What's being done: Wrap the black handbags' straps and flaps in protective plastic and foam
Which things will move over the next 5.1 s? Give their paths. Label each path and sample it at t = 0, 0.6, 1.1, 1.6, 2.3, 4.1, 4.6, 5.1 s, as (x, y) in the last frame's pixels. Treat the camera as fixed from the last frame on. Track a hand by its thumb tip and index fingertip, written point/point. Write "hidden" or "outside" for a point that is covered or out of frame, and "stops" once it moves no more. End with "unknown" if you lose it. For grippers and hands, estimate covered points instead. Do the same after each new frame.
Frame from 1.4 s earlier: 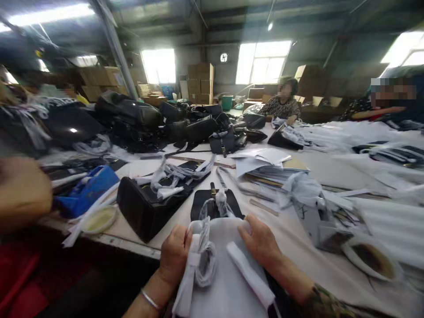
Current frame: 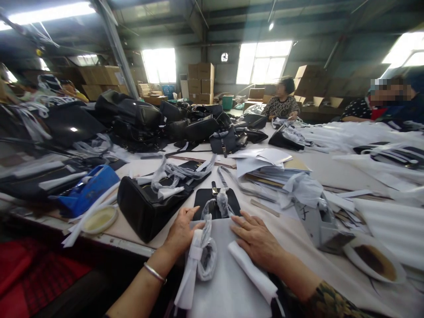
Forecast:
white foam sheet: (222, 269) (226, 272) (225, 276) (225, 279) (228, 243) stops
plastic-wrapped black strap: (222, 188) (222, 188) (222, 188) (222, 188) (222, 188) (239, 172) (291, 253) (258, 223)
white foam sleeve: (252, 271) (252, 271) (252, 271) (252, 271) (249, 262) (248, 251) stops
left hand: (201, 223)/(200, 208) (205, 225)/(208, 211) (210, 221)/(214, 221) (207, 221)/(208, 225) (236, 254)/(241, 251) (226, 195)/(221, 197) (233, 198)/(227, 198) (235, 191)/(227, 194)
right hand: (238, 241)/(229, 229) (217, 225)/(217, 223) (213, 221)/(213, 222) (215, 222)/(214, 220) (261, 281)/(253, 247) (251, 171)/(247, 175) unknown

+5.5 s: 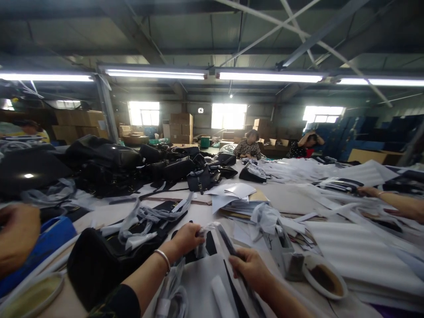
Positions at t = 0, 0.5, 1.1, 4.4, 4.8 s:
plastic-wrapped black strap: (231, 249) (237, 239) (231, 219) hidden (214, 268)
left hand: (207, 239)/(199, 241) (221, 223)/(232, 216) (253, 289)/(259, 282) unknown
right hand: (226, 256)/(232, 266) (232, 224)/(232, 236) (224, 202)/(224, 210) (241, 277)/(241, 309) (224, 278)/(225, 295)

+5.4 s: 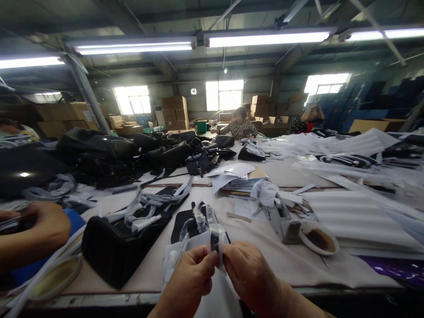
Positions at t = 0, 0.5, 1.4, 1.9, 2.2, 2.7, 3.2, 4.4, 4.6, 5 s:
plastic-wrapped black strap: (216, 241) (216, 243) (210, 248) (202, 249) (213, 256) (215, 250) (203, 239) (201, 242) (191, 241) (202, 236)
left hand: (220, 252)/(218, 265) (219, 256)/(216, 276) (210, 257)/(213, 280) (206, 259)/(210, 274) (204, 279)/(210, 294) (215, 282)/(217, 295) (212, 264)/(215, 284) (213, 276)/(219, 279) (199, 269)/(204, 277) (208, 264)/(211, 271)
right hand: (224, 255)/(223, 270) (220, 246)/(231, 272) (211, 264)/(220, 279) (214, 277)/(200, 261) (222, 253)/(228, 272) (210, 266)/(215, 280) (218, 263)/(221, 278) (208, 262)/(215, 274) unknown

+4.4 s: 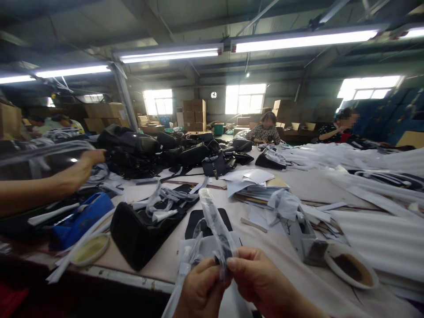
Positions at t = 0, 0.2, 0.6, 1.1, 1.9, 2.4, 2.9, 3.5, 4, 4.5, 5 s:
plastic-wrapped black strap: (220, 240) (211, 237) (221, 235) (216, 234) (221, 242) (220, 243) (224, 244) (216, 241) (216, 231) (218, 237) (220, 243)
left hand: (232, 276)/(237, 280) (218, 266)/(221, 275) (226, 263)/(228, 271) (217, 246)/(214, 260) (230, 269)/(227, 276) unknown

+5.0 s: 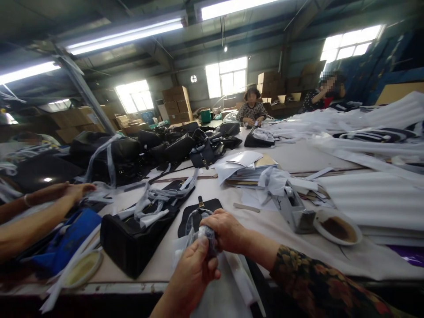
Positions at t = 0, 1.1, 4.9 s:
plastic-wrapped black strap: (207, 240) (212, 253) hidden
white foam sleeve: (240, 278) (231, 277) hidden
left hand: (209, 236)/(216, 242) (221, 265)/(234, 274) unknown
right hand: (211, 242)/(202, 232) (226, 271)/(232, 276) (291, 173)/(289, 170)

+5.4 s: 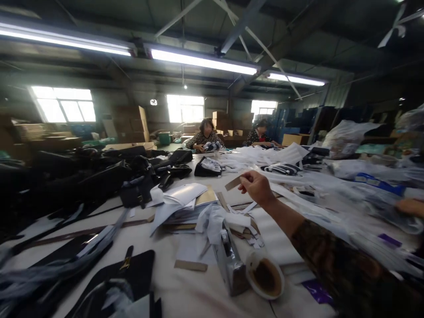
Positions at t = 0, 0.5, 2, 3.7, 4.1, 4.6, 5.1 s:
long brown strip: (235, 183) outside hidden hidden hidden hidden hidden
right hand: (240, 179)/(238, 181) outside outside outside unknown

